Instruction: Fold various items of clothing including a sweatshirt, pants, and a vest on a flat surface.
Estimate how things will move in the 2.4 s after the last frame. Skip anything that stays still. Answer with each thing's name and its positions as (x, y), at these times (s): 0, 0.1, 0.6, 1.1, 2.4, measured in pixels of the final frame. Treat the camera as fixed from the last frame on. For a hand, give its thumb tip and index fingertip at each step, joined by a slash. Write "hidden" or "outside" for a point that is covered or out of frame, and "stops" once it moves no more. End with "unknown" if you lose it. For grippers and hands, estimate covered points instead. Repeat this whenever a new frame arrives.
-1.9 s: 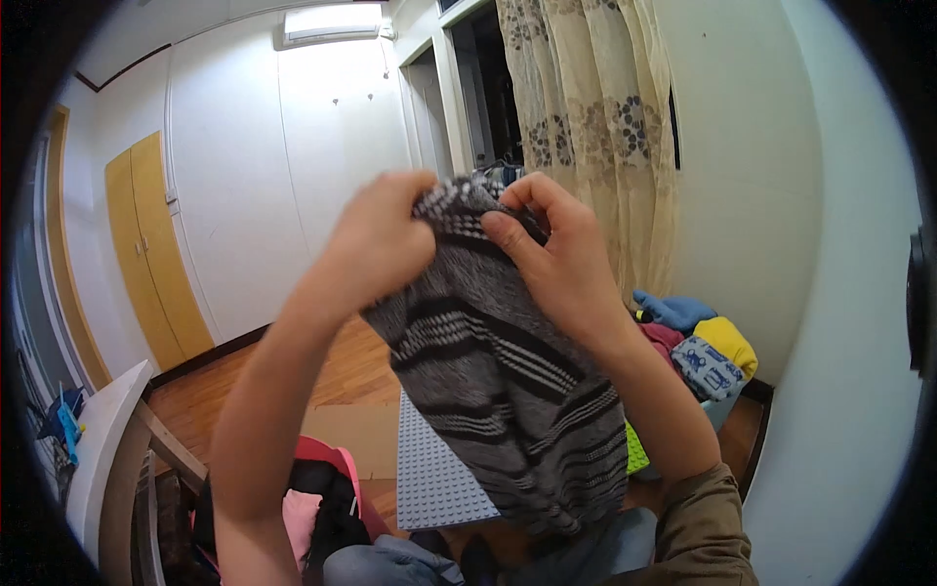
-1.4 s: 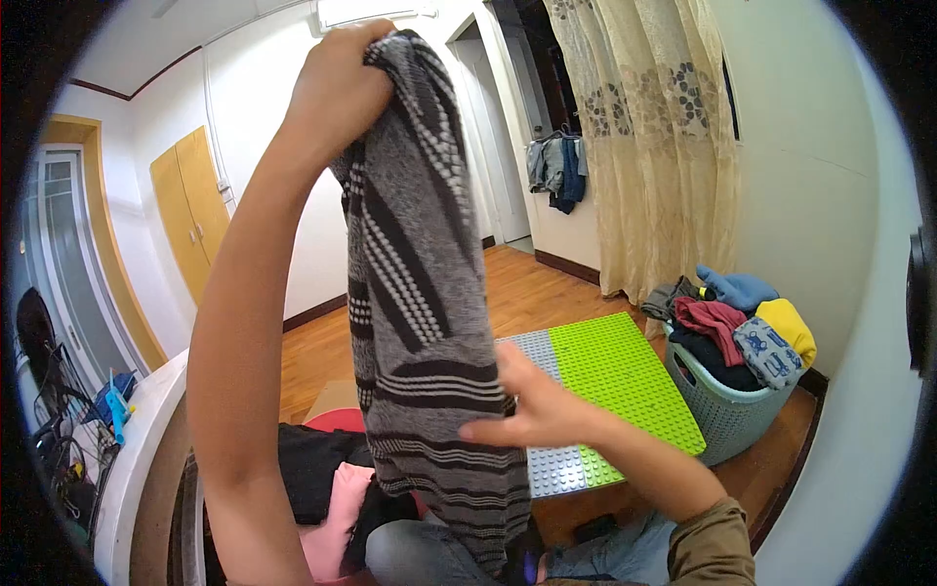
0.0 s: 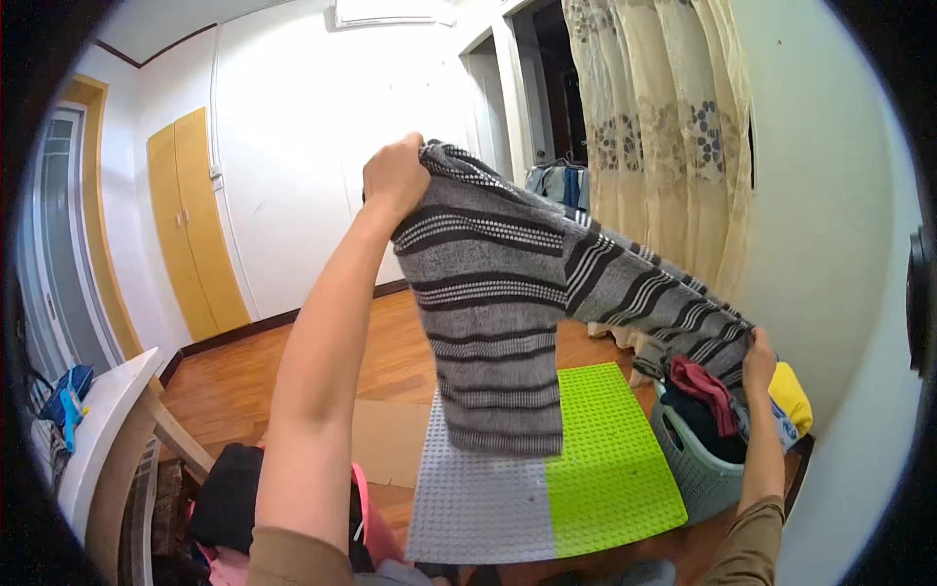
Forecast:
gray and black striped sweatshirt: (512, 286) (534, 260) (538, 447) (543, 458) (520, 450)
left hand: (410, 164)/(416, 155) (422, 168)/(429, 153) (481, 516)/(492, 505) (522, 513)/(527, 479) (573, 562)/(591, 549)
right hand: (754, 345)/(754, 340) (768, 320)/(771, 314) (757, 379)/(757, 370) (762, 344)/(760, 335) (511, 368)/(507, 365)

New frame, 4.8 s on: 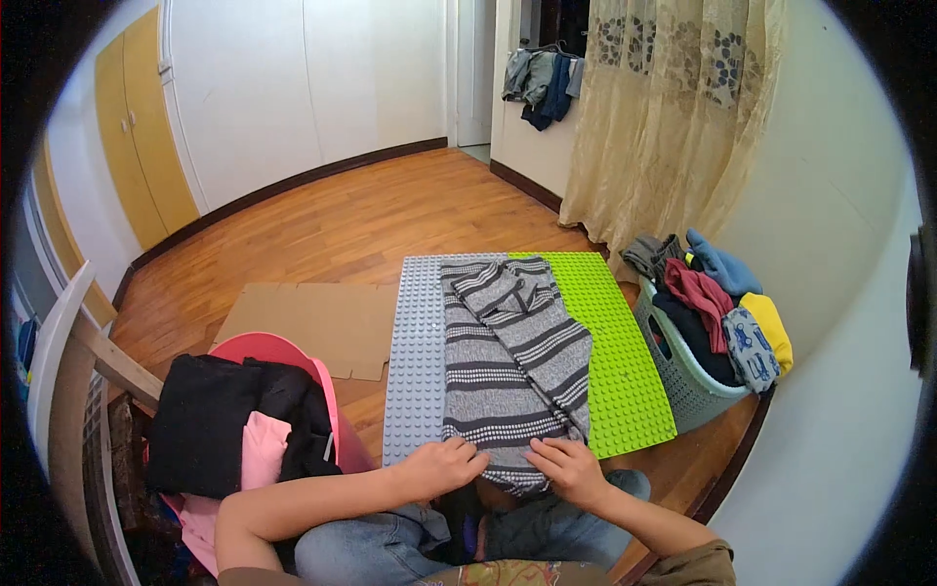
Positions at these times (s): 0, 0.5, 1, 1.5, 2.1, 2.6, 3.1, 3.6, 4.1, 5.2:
gray and black striped sweatshirt: (512, 366) (510, 364) (492, 359) (510, 337) (543, 273) (700, 287) (687, 291) (687, 272) (704, 290) (704, 290)
black sweatpants: (202, 422) (202, 422) (202, 422) (202, 422) (202, 422) (202, 422) (202, 422) (202, 422) (151, 446) (589, 458)
left hand: (464, 475)/(483, 457) (469, 391)/(475, 380) (483, 350)/(482, 319) (453, 340)/(460, 318) (443, 279)/(452, 271) (489, 355)/(496, 337) (503, 397)/(508, 368) (482, 379)/(477, 366) (253, 429)/(228, 410) (471, 373)/(458, 333)
right hand: (548, 470)/(532, 451) (565, 374)/(553, 360) (484, 330)/(490, 304) (465, 383)/(466, 338) (572, 235)/(552, 239) (740, 281)/(741, 286) (701, 291)/(712, 280) (703, 296)/(703, 285) (577, 368)/(574, 349) (577, 364)/(560, 332)

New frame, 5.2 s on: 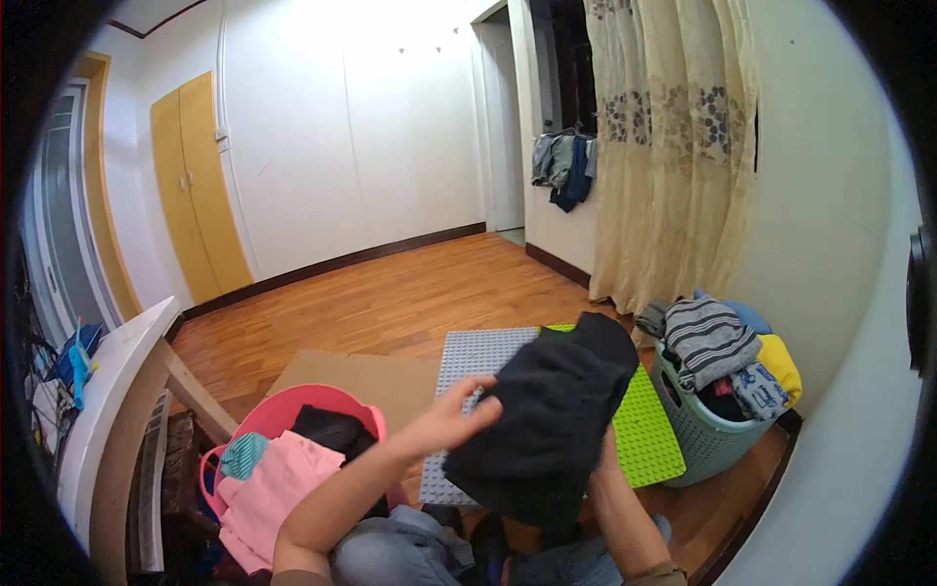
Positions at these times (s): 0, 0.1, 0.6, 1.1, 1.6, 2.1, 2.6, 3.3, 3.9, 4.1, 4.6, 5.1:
black sweatpants: (545, 422) (580, 422) (554, 438) (551, 393) (524, 395) (525, 400) (496, 397) (470, 414) (510, 422) (499, 419) (502, 423) (528, 428)
left hand: (497, 408)/(490, 382) (541, 447)/(542, 419) (422, 370)/(444, 343) (524, 212)/(533, 203) (455, 197)/(448, 197) (386, 297)/(385, 299) (361, 307)/(362, 312) (361, 319)/(362, 324) (358, 307)/(360, 311) (363, 311)/(365, 316) (394, 318)/(395, 321) (520, 442)/(492, 407)
right hand: (580, 403)/(572, 382) (586, 424)/(598, 395) (676, 487)/(659, 457) (648, 519)/(611, 504) (645, 471)/(616, 471) (652, 395)/(651, 396) (557, 425)/(567, 421) (548, 427)/(546, 404) (698, 328)/(694, 319) (589, 369)/(590, 350) (530, 429)/(540, 402) (553, 410)/(561, 391)

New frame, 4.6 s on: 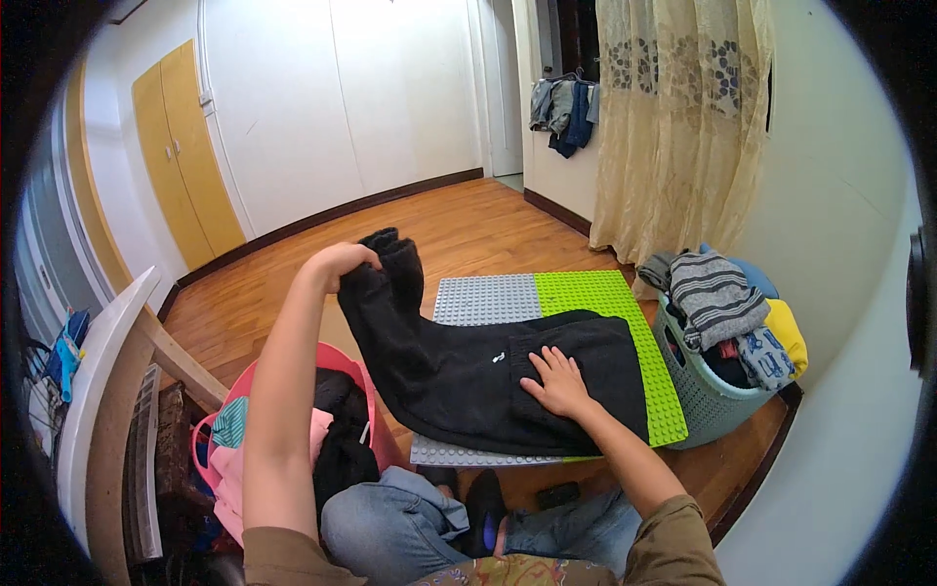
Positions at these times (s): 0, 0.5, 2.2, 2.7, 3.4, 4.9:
black sweatpants: (490, 384) (519, 386) (545, 368) (532, 373) (621, 291) (762, 331)
left hand: (377, 266)/(378, 269) (514, 396)/(483, 359) (587, 480)/(594, 462) (503, 373)/(490, 384) (522, 434)/(517, 390) (329, 377)/(325, 371)
right hand: (524, 383)/(535, 354) (548, 363)/(557, 342) (488, 377)/(501, 363) (552, 353)/(562, 356) (646, 283)/(652, 271) (614, 438)/(628, 422)

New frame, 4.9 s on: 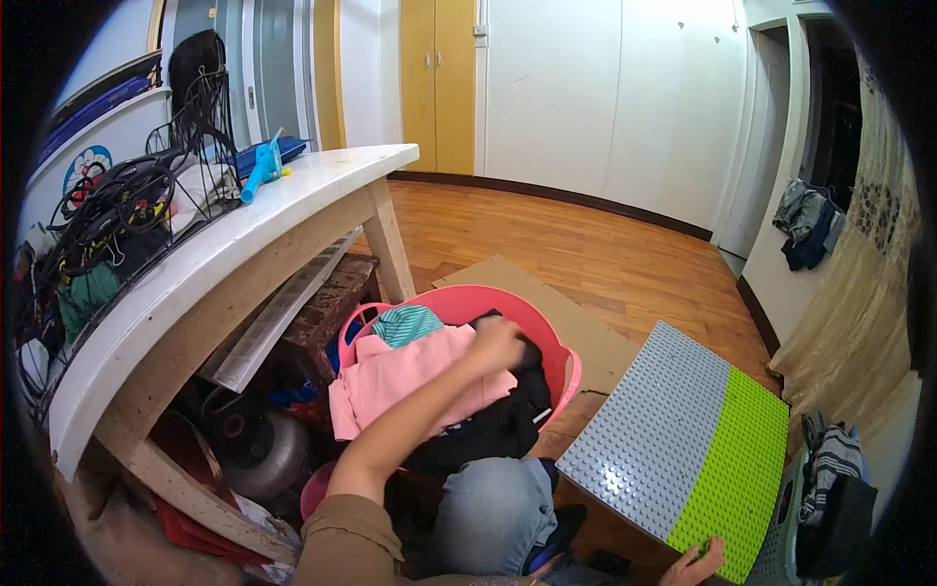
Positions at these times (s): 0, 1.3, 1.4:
teal striped garment: (406, 325) (789, 371) (792, 384)
left hand: (524, 344)/(522, 335) (779, 190)/(770, 187) (793, 215)/(786, 210)
right hand: (701, 544)/(718, 538) (733, 418)/(823, 376) (744, 400)/(832, 361)

